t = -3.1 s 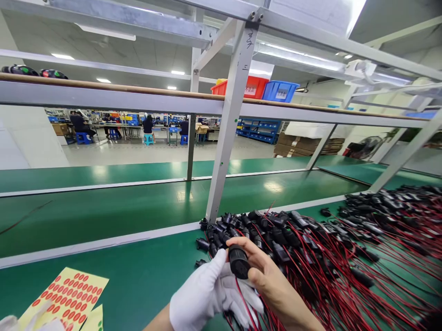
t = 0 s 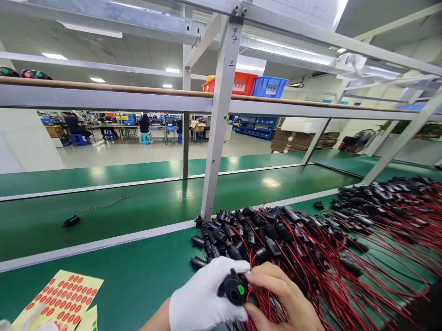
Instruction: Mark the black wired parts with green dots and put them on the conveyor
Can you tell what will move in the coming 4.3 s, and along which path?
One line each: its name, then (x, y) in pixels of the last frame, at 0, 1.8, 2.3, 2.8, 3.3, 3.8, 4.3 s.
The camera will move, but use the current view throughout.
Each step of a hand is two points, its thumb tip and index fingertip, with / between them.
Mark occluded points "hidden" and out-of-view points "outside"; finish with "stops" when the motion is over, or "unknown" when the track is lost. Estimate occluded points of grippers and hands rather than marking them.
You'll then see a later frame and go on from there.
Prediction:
black wired part: (235, 288) hidden (83, 212) stops
black wired part: hidden (236, 251) (223, 253) (206, 266) (202, 250) (201, 253) (230, 272)
right hand: (256, 294)/(248, 281) (235, 257)/(240, 259) (233, 252)/(224, 256) (229, 259)/(217, 289) (228, 261)/(221, 282) unknown

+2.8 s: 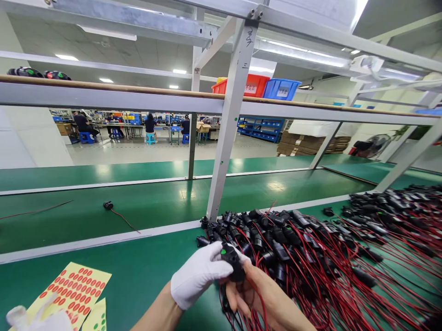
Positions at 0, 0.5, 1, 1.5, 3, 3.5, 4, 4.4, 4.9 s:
black wired part: (232, 261) (229, 246) (230, 248) (254, 269) hidden (108, 214) stops
black wired part: hidden hidden hidden hidden hidden (262, 261) (254, 273) (247, 275) (233, 258)
left hand: (237, 269)/(244, 261) (226, 250)/(237, 248) (224, 247)/(234, 258) (244, 283)/(246, 264) unknown

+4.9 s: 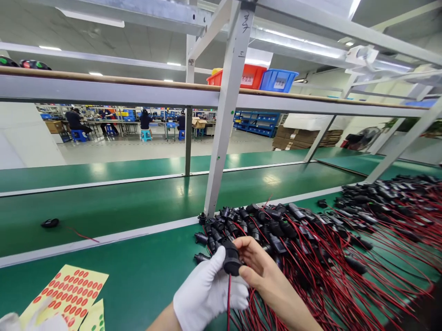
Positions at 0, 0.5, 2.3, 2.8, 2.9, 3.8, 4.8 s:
black wired part: (231, 258) (230, 261) (92, 221) stops
black wired part: hidden hidden hidden (228, 252) (232, 258) (241, 282) (231, 264)
left hand: (223, 247)/(241, 274) (243, 281)/(237, 259) (168, 201)/(173, 201) (227, 250)/(236, 243) (236, 270)/(242, 248) (260, 309)/(264, 296) (223, 248)/(252, 275)
right hand: (239, 265)/(233, 250) (246, 282)/(239, 251) (231, 224)/(236, 230) (249, 280)/(228, 273) (249, 286)/(231, 281) (249, 296)/(256, 272) (243, 281)/(233, 255)

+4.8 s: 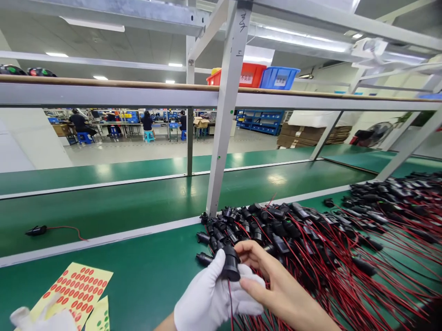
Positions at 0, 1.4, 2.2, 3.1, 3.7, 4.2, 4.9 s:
black wired part: (230, 262) (122, 209) outside stops
left hand: (222, 247)/(252, 274) (131, 186)/(135, 185) (198, 230)/(208, 228) unknown
right hand: (243, 279)/(233, 254) (245, 245)/(245, 252) (222, 219)/(225, 214) unknown

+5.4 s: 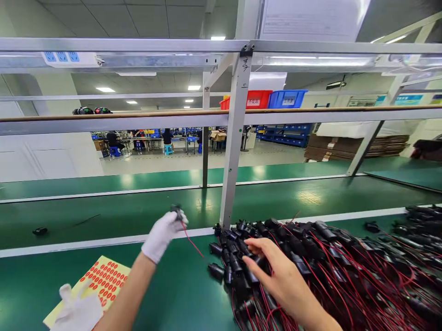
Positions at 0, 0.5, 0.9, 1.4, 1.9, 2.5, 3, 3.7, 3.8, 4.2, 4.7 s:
black wired part: (177, 212) (150, 216) (119, 213) stops
black wired part: (216, 271) (216, 271) (216, 268) (215, 248) (229, 249) (172, 200) (153, 213) (148, 205) stops
black wired part: hidden hidden hidden hidden hidden (221, 268) (225, 271) (217, 259) (220, 262) (228, 268) (222, 265)
left hand: (180, 212)/(185, 216) (147, 207)/(145, 208) (182, 228)/(184, 227) (221, 256)/(217, 241) (223, 261)/(226, 250) (169, 196)/(176, 197) (163, 207)/(165, 207) (226, 273)/(233, 262) (229, 277)/(240, 272) (218, 260)/(246, 283) (236, 284)/(239, 277)
right hand: (246, 258)/(245, 246) (218, 230)/(219, 226) (214, 265)/(217, 259) (222, 254)/(218, 246) (232, 261)/(233, 252) (246, 271)/(244, 265) (235, 278)/(231, 273) (236, 268)/(231, 250) (236, 278)/(231, 260) (233, 283)/(234, 264) (232, 289)/(229, 264)

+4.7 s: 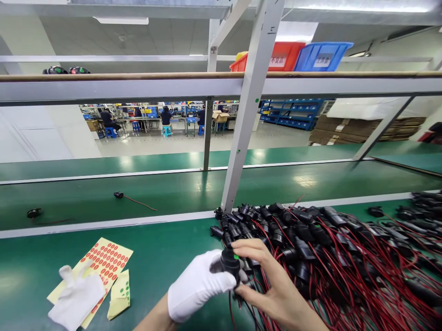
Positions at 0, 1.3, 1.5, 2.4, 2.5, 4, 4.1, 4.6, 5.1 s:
black wired part: (230, 263) (140, 199) stops
black wired part: hidden (230, 270) (233, 253) (237, 258) (247, 275) (258, 281) (261, 282) (157, 185) (146, 208)
black wired part: hidden hidden hidden hidden hidden hidden hidden (247, 289) (245, 251)
left hand: (243, 280)/(245, 269) (174, 202)/(179, 202) (206, 248)/(210, 249) (240, 269)/(255, 261) (253, 288)/(258, 267) (265, 300)/(260, 269) (264, 300)/(257, 263) (162, 179)/(166, 179) unknown
right hand: (236, 280)/(235, 256) (243, 273)/(240, 278) (242, 255)/(240, 263) unknown

